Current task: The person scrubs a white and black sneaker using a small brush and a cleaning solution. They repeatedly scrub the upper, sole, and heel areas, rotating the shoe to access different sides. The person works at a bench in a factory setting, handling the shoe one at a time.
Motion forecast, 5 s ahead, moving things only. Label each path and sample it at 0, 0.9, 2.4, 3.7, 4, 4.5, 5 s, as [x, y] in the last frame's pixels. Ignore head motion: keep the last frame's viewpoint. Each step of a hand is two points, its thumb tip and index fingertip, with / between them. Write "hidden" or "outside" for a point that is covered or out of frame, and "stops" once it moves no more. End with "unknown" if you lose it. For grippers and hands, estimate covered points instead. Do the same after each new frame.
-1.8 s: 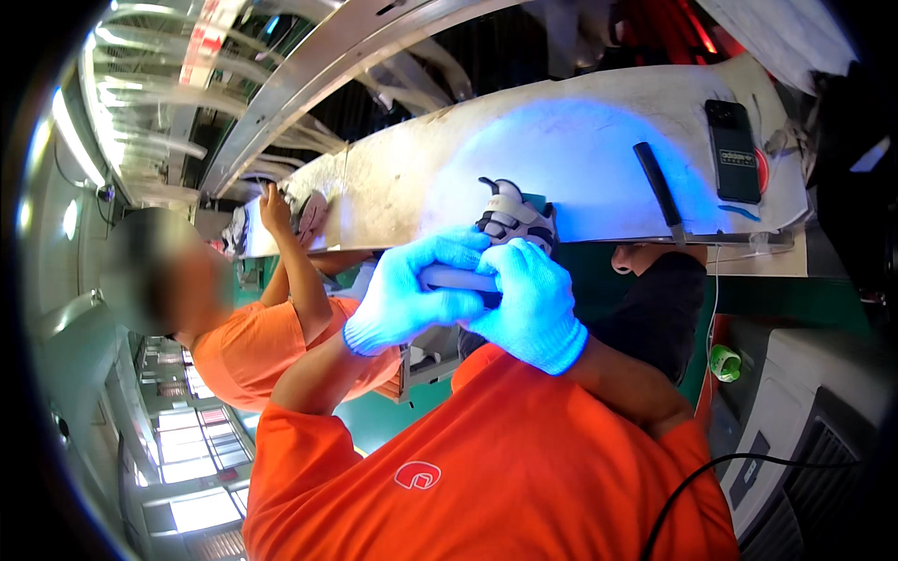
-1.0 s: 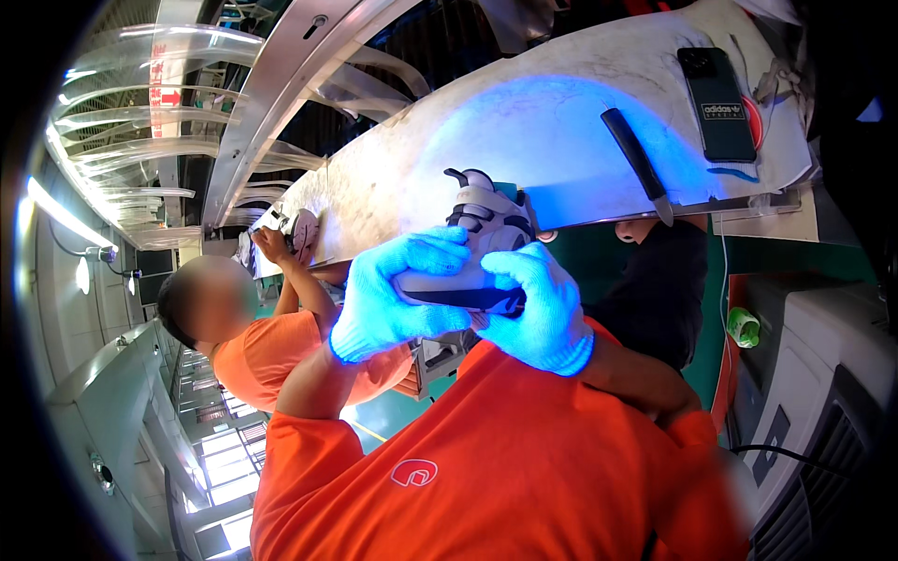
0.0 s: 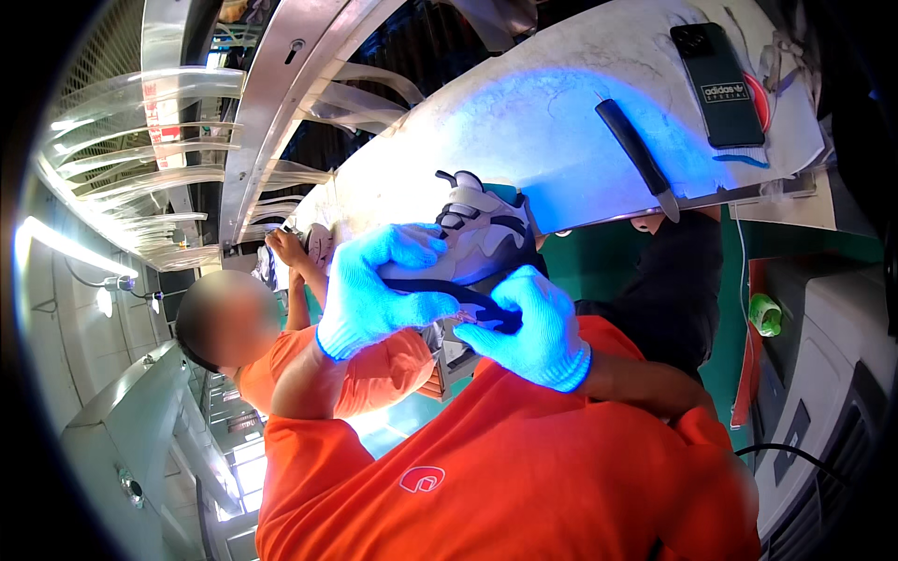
white and black sneaker: [467, 252] [459, 251] [461, 246] [448, 244] [460, 240] [462, 237] [464, 233]
left hand: [452, 313]/[425, 266] [431, 318]/[418, 266] [431, 305]/[425, 239] [400, 227]/[419, 225] [447, 286]/[438, 221] [459, 283]/[442, 226] [472, 266]/[445, 236]
right hand: [462, 327]/[498, 294] [465, 309]/[473, 247] [479, 296]/[508, 259] [472, 290]/[481, 260] [473, 289]/[478, 257] [473, 283]/[475, 239] [474, 283]/[473, 239]

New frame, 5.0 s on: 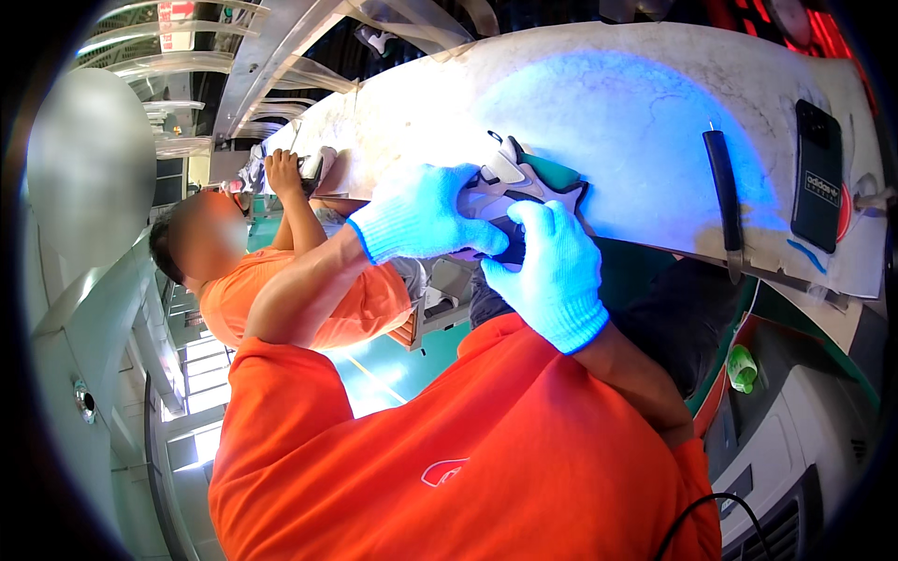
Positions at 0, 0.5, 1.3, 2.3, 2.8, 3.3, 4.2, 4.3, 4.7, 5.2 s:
white and black sneaker: [502, 201] [505, 224] [577, 273] [529, 271] [556, 286] [556, 293] [538, 192] [538, 192] [541, 190] [537, 180]
left hand: [504, 243]/[476, 195] [430, 261]/[479, 188] [577, 322]/[561, 280] [506, 377]/[509, 341] [553, 391]/[564, 336] [554, 354]/[544, 283] [529, 245]/[517, 211] [529, 246]/[517, 211] [545, 238]/[519, 195] [542, 239]/[531, 197]
right hand: [496, 258]/[513, 212] [543, 280]/[585, 208] [522, 363]/[601, 240] [501, 385]/[519, 320] [546, 384]/[550, 350] [523, 373]/[546, 305] [553, 265]/[561, 186] [554, 265]/[561, 186] [565, 263]/[572, 181] [563, 226]/[596, 166]

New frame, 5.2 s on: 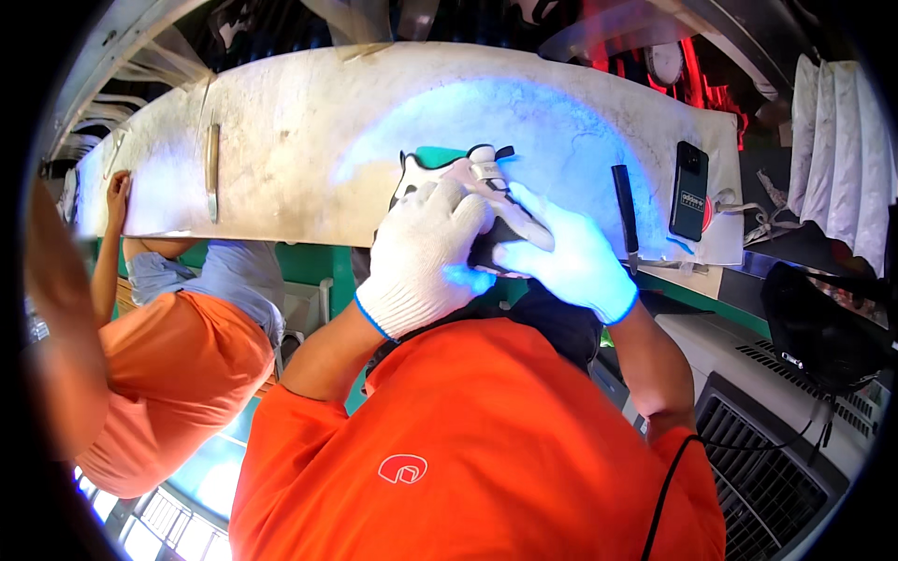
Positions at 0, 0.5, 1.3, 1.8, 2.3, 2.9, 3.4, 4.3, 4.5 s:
white and black sneaker: [470, 203] [464, 207] [589, 186] [565, 183] [621, 204] [631, 238] [630, 230] [660, 231] [660, 238]
left hand: [483, 263]/[478, 223] [380, 195]/[379, 153] [554, 222]/[536, 144] [579, 246]/[563, 150] [593, 262]/[573, 144] [589, 283]/[578, 176] [585, 272]/[578, 173] [630, 250]/[624, 201] [628, 262]/[622, 211]
right hand: [506, 249]/[517, 187] [544, 212]/[557, 188] [684, 228]/[627, 112] [638, 165]/[599, 131] [683, 258]/[652, 124] [669, 328]/[665, 154] [655, 309]/[649, 164] [713, 251]/[697, 159] [709, 255]/[701, 172]

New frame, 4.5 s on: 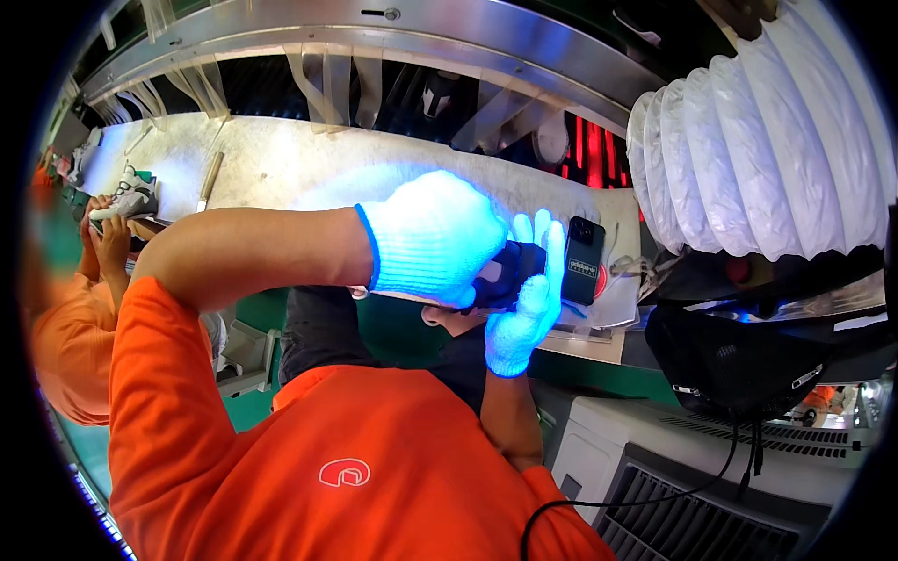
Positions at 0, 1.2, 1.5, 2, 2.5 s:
white and black sneaker: [502, 273] [467, 321] [458, 323] [372, 292] [351, 266]
black-handled knife tool: [495, 270] [495, 270] [495, 270] [495, 270] [413, 255]
left hand: [469, 290]/[469, 251] [470, 376]/[471, 347] [458, 379]/[470, 348] [356, 344]/[339, 225] [335, 325]/[325, 205]
right hand: [545, 282]/[555, 223] [530, 350]/[521, 313] [517, 353]/[524, 318] [485, 252]/[527, 231] [477, 198]/[451, 203]

